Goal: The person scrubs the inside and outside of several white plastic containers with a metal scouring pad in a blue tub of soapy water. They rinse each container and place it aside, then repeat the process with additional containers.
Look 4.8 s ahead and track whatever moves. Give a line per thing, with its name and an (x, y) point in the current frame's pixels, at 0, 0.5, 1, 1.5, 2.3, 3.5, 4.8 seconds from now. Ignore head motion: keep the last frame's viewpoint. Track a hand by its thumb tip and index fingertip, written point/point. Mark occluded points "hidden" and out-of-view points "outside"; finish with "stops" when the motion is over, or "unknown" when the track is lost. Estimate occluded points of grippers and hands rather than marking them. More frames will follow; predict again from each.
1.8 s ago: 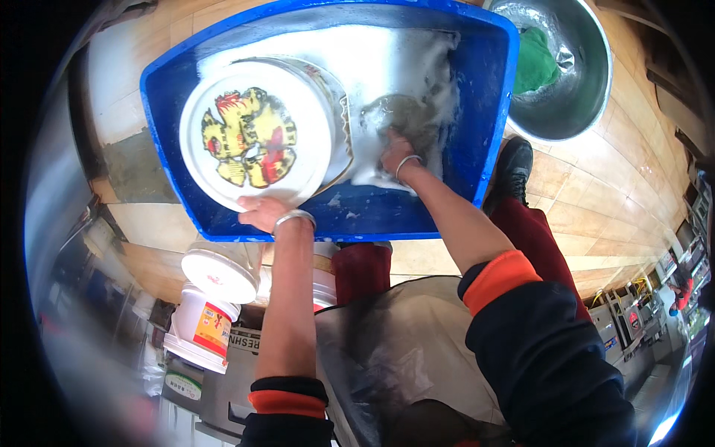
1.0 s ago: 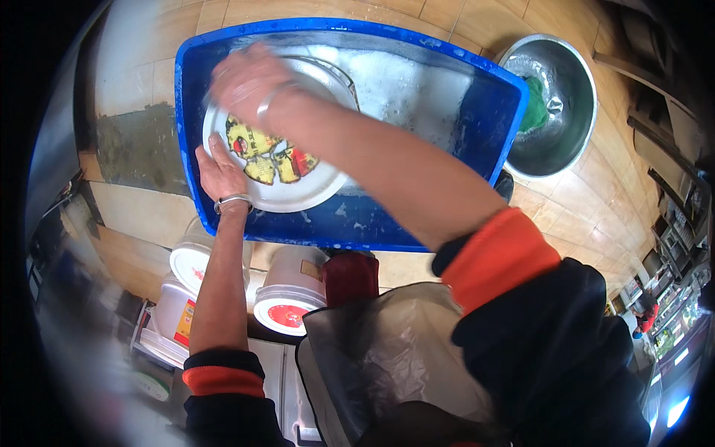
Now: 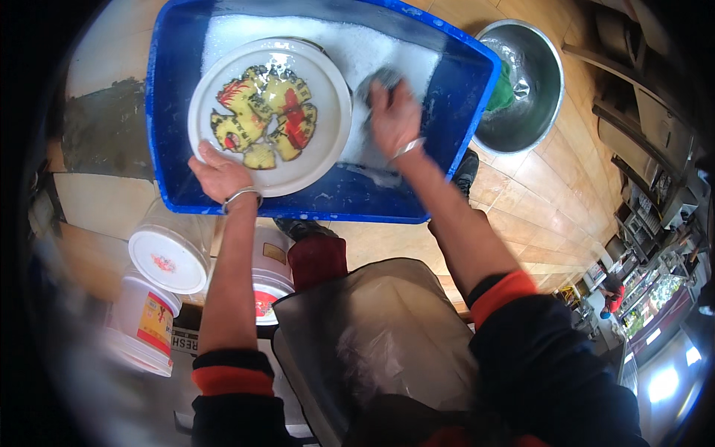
white lidded bucket with torn yellow label: (270, 116) (243, 127) (241, 126) (275, 121) (138, 264) (141, 253) (130, 264)
metal scouring pad: (380, 87) (344, 98) (302, 59) (368, 127) (205, 240) (167, 148) (66, 187)
left hand: (201, 141)/(202, 152) (179, 136)/(177, 143) (175, 142)/(176, 149) (222, 156)/(219, 158) (165, 348)/(142, 315) (161, 334)/(159, 305) (165, 307)/(164, 279)
right hand: (368, 95)/(382, 90) (338, 92)/(332, 90) (301, 78)/(299, 77) (375, 109)/(365, 107) (179, 255)/(185, 207) (174, 178)/(169, 165) (83, 214)/(87, 191)

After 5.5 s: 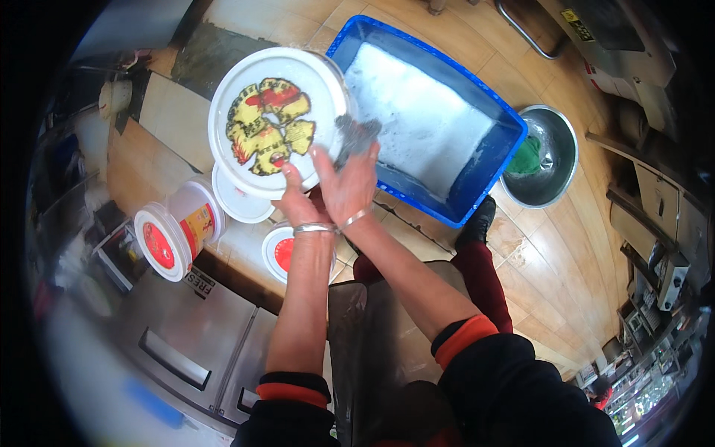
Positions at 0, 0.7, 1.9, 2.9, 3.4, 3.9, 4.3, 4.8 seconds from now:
white lidded bucket with torn yellow label: (279, 121) (282, 128) (267, 132) (275, 137) (273, 136) (272, 140) (273, 132) (295, 127)
metal scouring pad: (355, 137) (330, 144) (343, 91) (419, 127) (372, 128) (397, 125) (397, 151) (322, 64)
left hand: (286, 165)/(284, 164) (222, 156)/(225, 159) (227, 168)/(236, 156) (232, 186)/(230, 176) (234, 185)/(234, 175) (230, 190)/(227, 180) (237, 184)/(237, 178) (251, 182)/(254, 173)
right hand: (325, 148)/(350, 128) (342, 151)/(338, 117) (342, 97)/(343, 82) (414, 136)/(410, 129) (372, 134)/(370, 122) (390, 137)/(390, 128) (392, 159)/(395, 143) (320, 86)/(328, 70)

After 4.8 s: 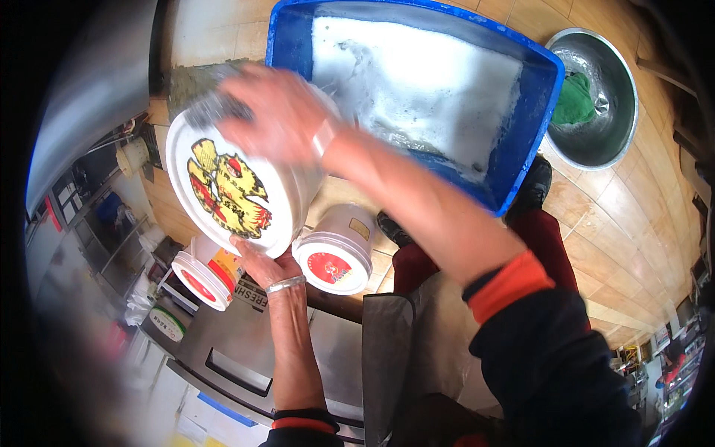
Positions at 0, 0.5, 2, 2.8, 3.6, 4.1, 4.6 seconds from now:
white lidded bucket with torn yellow label: (244, 173) (249, 167) (261, 189) (250, 178) (255, 179) (256, 179) (257, 188)
metal scouring pad: (217, 110) (280, 186) (261, 163) (395, 127) (463, 93) (374, 123) (209, 100)
left hand: (232, 237)/(241, 219) (234, 237)/(240, 221) (258, 262)/(268, 246) (213, 246)/(223, 235) (221, 247)/(228, 237) (224, 244)/(233, 227) (233, 240)/(241, 229)
right hand: (224, 137)/(233, 107) (286, 202)/(261, 154) (267, 194)/(268, 146) (399, 131)/(398, 131) (443, 105)/(447, 90) (373, 133)/(374, 116) (223, 116)/(232, 112)

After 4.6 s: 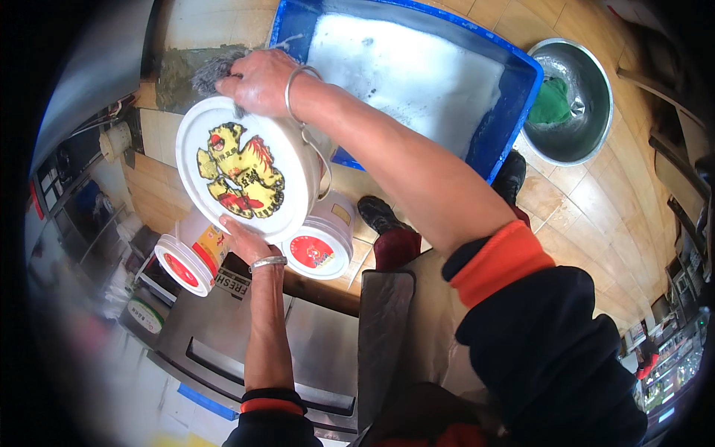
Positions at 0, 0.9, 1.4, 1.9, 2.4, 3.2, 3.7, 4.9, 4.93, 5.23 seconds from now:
white lidded bucket with torn yellow label: (252, 165) (248, 155) (251, 153) (243, 151) (240, 156) (244, 159) (240, 158) (240, 133) stops
metal scouring pad: (220, 75) (300, 132) (279, 153) (451, 83) (347, 110) (353, 112) (393, 120) (308, 168) (333, 150) (454, 92)
left hand: (223, 218)/(230, 209) (248, 215)/(260, 207) (193, 186)/(211, 181) (195, 203)/(207, 192) (195, 207)/(205, 199) (196, 209)/(206, 200) (192, 211)/(204, 200) (213, 203)/(227, 187) (213, 204)/(227, 191) (214, 206)/(218, 201)
right hand: (234, 91)/(239, 90) (296, 167)/(307, 115) (282, 169)/(278, 128) (436, 99)/(447, 81) (351, 126)/(349, 103) (362, 104)/(361, 104) (396, 129)/(396, 121) (332, 170)/(329, 148) (354, 158)/(351, 140) (443, 115)/(442, 100)

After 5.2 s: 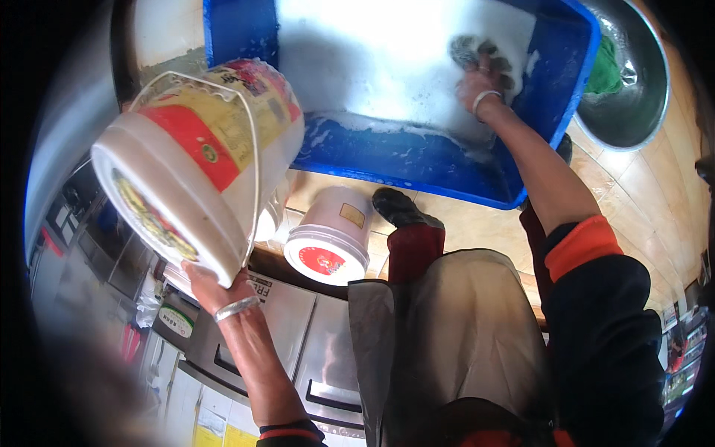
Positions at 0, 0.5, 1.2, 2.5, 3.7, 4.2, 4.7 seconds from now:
white lidded bucket with torn yellow label: (201, 165) (197, 171) (203, 165) (184, 188) (206, 170) stops
metal scouring pad: (474, 54) (305, 142) (469, 42) (248, 193) (472, 56) (278, 177) (394, 70)
left hand: (187, 254)/(195, 241) (188, 259)/(198, 240) (187, 265)/(198, 247) (218, 248)/(242, 245) (182, 261)/(191, 240) (186, 258)/(195, 232) (188, 261)/(196, 238)
right hand: (463, 84)/(460, 66) (306, 176)/(303, 142) (451, 74)/(453, 58) (224, 237)/(242, 185) (447, 92)/(456, 76) (273, 208)/(269, 180) (391, 82)/(394, 75)

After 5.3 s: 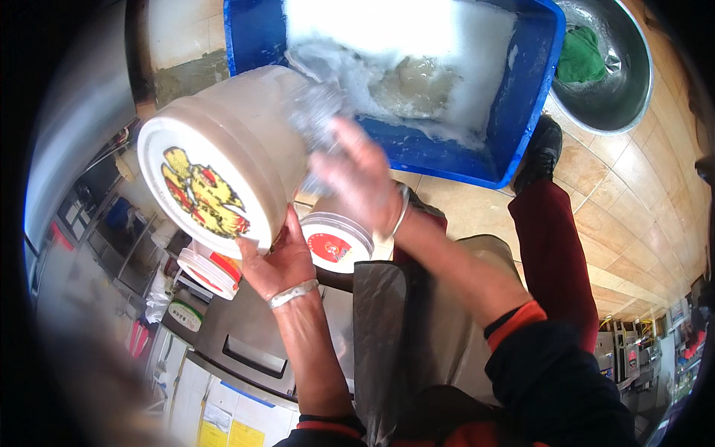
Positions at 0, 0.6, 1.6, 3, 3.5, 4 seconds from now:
white lidded bucket with torn yellow label: (226, 156) (229, 164) (226, 170) (220, 187) (213, 179) (225, 151)
metal scouring pad: (318, 118) (336, 104) (334, 102) (151, 123) (266, 123) (240, 55)
left hand: (237, 234)/(248, 215) (232, 235)/(244, 215) (235, 234)/(254, 212) (248, 220)/(261, 206) (252, 230)/(269, 214) (190, 210)/(202, 198)
right hand: (314, 155)/(318, 117) (333, 103)/(335, 102) (327, 127)/(325, 114) (162, 144)/(177, 111) (252, 181)/(272, 142) (241, 105)/(254, 93)

